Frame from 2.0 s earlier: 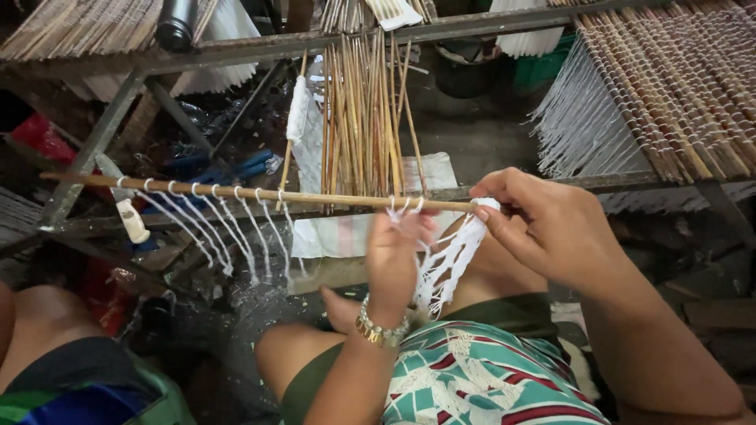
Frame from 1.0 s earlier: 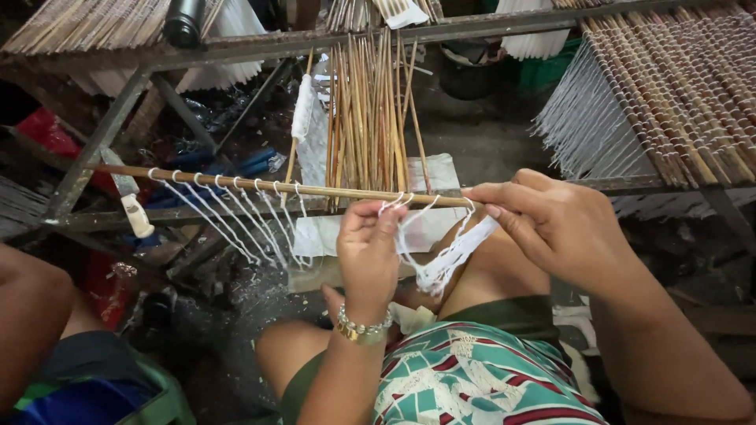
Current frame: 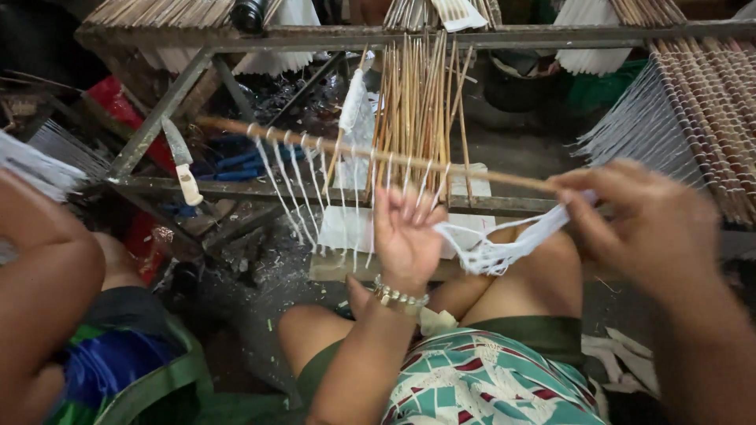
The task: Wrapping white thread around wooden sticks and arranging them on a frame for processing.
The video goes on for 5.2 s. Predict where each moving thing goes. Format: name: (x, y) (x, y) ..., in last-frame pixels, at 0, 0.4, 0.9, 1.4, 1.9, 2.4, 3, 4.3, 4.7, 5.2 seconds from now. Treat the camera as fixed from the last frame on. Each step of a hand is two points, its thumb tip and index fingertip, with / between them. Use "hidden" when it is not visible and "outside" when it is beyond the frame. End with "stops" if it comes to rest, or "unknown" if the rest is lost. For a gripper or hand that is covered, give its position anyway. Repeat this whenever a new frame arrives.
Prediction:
wooden stick with spaced thread loops: (380, 156) (396, 136) (334, 179) (321, 182) (313, 183) (319, 173) (307, 167) (336, 165) (354, 107) (311, 166)
small bundle of white thread loops: (520, 243) (537, 232) (510, 263) (522, 263) (523, 263) (516, 266) (519, 261) (510, 248) (557, 224) (524, 247)
left hand: (380, 197)/(398, 223) (408, 260)/(410, 267) (484, 216)/(494, 199) (452, 219)/(468, 221) (488, 226)/(510, 249) (454, 217)/(462, 206) (485, 223)/(491, 223) (402, 194)/(412, 205) (399, 260)/(411, 266) (518, 228)/(520, 224)
right hand: (566, 194)/(558, 186) (581, 170)/(576, 159) (561, 217)/(544, 209) (550, 227)/(546, 221) (556, 230)/(538, 221) (534, 227)/(549, 230) (538, 223)/(548, 220) (542, 214)/(529, 202) (589, 160)/(577, 150) (549, 210)/(533, 200)

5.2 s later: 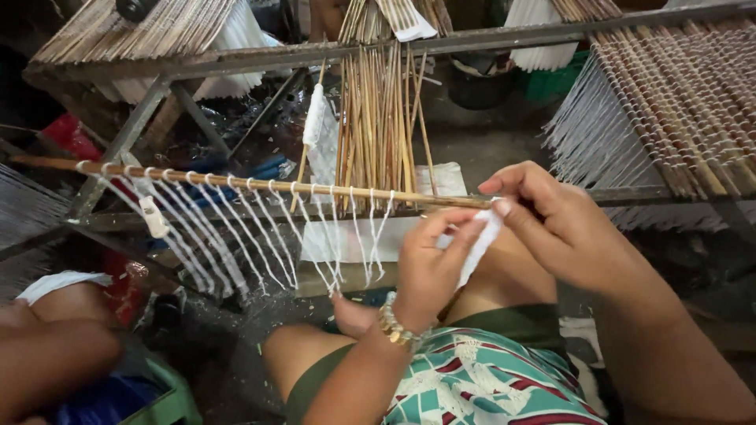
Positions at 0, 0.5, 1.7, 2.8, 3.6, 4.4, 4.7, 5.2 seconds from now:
wooden stick with spaced thread loops: (266, 184) (257, 189) (207, 230) (243, 200) (242, 175) outside (644, 17) (623, 108)
small bundle of white thread loops: (477, 242) (468, 249) (503, 285) stops
left hand: (476, 223)/(478, 219) (429, 216)/(444, 217) (340, 220)/(353, 212) (437, 230)/(435, 245) (403, 211)/(415, 234) (390, 306)/(397, 309) (386, 306)/(392, 313) (385, 307)/(390, 311)
right hand: (500, 204)/(486, 196) (495, 210)/(484, 203) (561, 266)/(554, 269) (465, 224)/(466, 215) (492, 218)/(463, 198) outside outside (643, 179)/(640, 159)

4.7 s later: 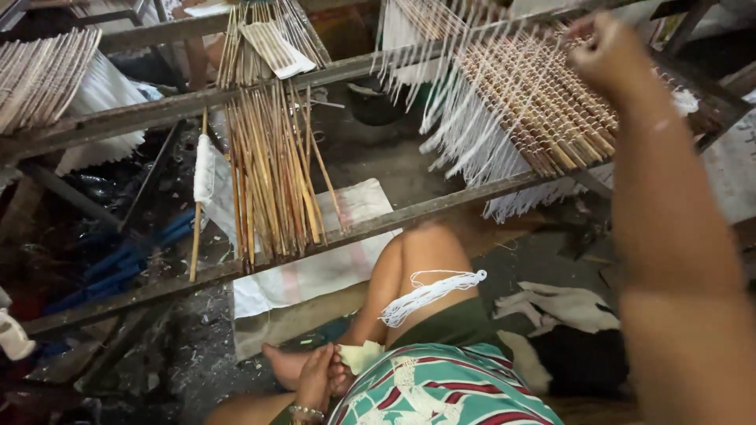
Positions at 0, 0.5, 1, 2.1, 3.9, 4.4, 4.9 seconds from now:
wooden stick with spaced thread loops: (478, 33) (490, 108) (479, 102) (486, 112) hidden hidden hidden
right hand: (573, 57)/(565, 46) (521, 165)/(515, 148) (520, 163)/(524, 158) (433, 172)/(437, 178) (368, 152)/(370, 149) (369, 173)/(360, 161) (373, 203)/(365, 195)

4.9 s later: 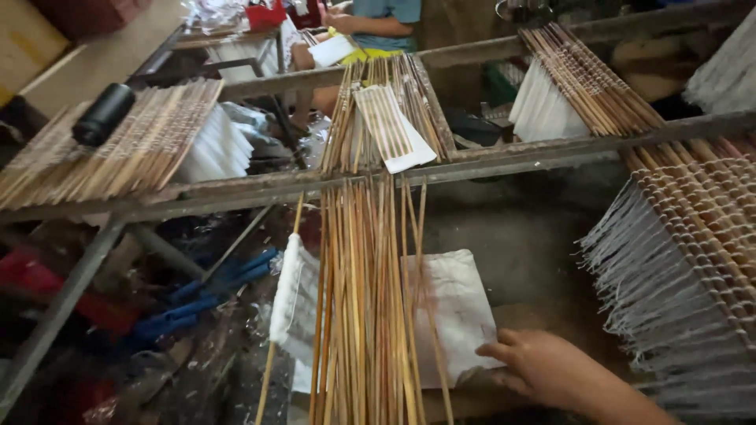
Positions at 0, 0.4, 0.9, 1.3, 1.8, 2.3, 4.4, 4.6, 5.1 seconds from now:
small bundle of white thread loops: outside outside outside outside outside outside hidden (211, 357) hidden
stick packed with white thread: (288, 295) (288, 295) (288, 295) (288, 295) (288, 295) (288, 295) (288, 295) (246, 287) outside
left hand: outside outside outside outside outside outside (254, 312)/(246, 314) (222, 360)/(214, 366) outside
right hand: (492, 378)/(479, 353) outside outside outside outside outside unknown

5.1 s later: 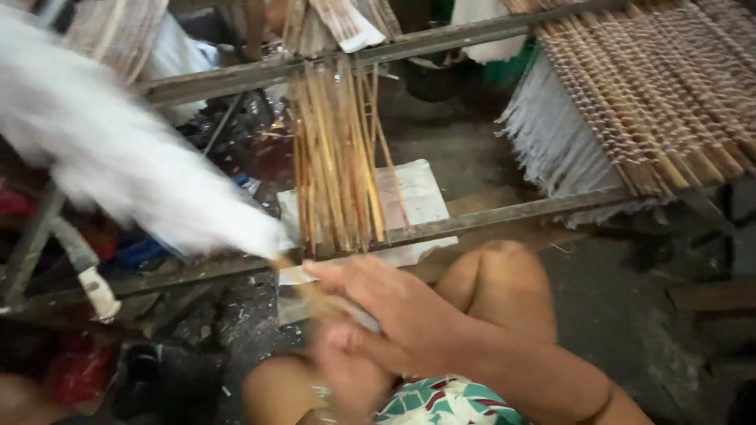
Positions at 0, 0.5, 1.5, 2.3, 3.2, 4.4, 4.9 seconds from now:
small bundle of white thread loops: hidden hidden (271, 297) (281, 300) (341, 299) hidden hidden
stick packed with white thread: (136, 165) (397, 330) (474, 286) (473, 285) (444, 298) (436, 120) (399, 146)
left hand: (322, 313)/(333, 291) outside (241, 294)/(246, 278) (246, 290)/(245, 276) (348, 297)/(333, 271) unknown
right hand: (339, 337)/(313, 269) (528, 308)/(517, 298) (589, 272)/(591, 273) (590, 272)/(584, 261) (573, 286)/(577, 266) (487, 183)/(473, 150) (431, 187)/(416, 167)

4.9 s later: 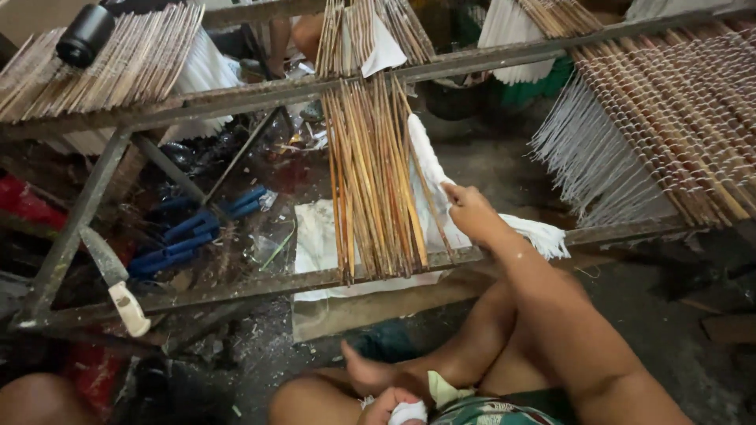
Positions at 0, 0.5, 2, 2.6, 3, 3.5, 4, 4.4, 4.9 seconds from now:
thick bundle of white thread loops: (408, 413) (400, 411) (290, 302) (338, 313) (508, 364) (469, 364) (471, 353) (482, 338) (484, 337)
bare pointed wooden stick: hidden hidden (454, 269) (410, 293) (362, 356) (444, 327) (434, 320) (421, 305) (432, 293)
left hand: (425, 417)/(417, 407) (416, 419)/(407, 396) (267, 285)/(259, 272) (297, 307)/(277, 281) (274, 352)/(279, 343) (346, 346)/(386, 311) (432, 331)/(439, 331) (420, 317)/(419, 323) (424, 314)/(426, 313)
right hand: (460, 207)/(443, 186) (417, 215)/(409, 198) (609, 287)/(599, 276) (574, 300)/(551, 284) (526, 353)/(544, 347) (486, 328)/(475, 308) (524, 327)/(486, 304) (482, 321)/(483, 303) (493, 307)/(494, 298)

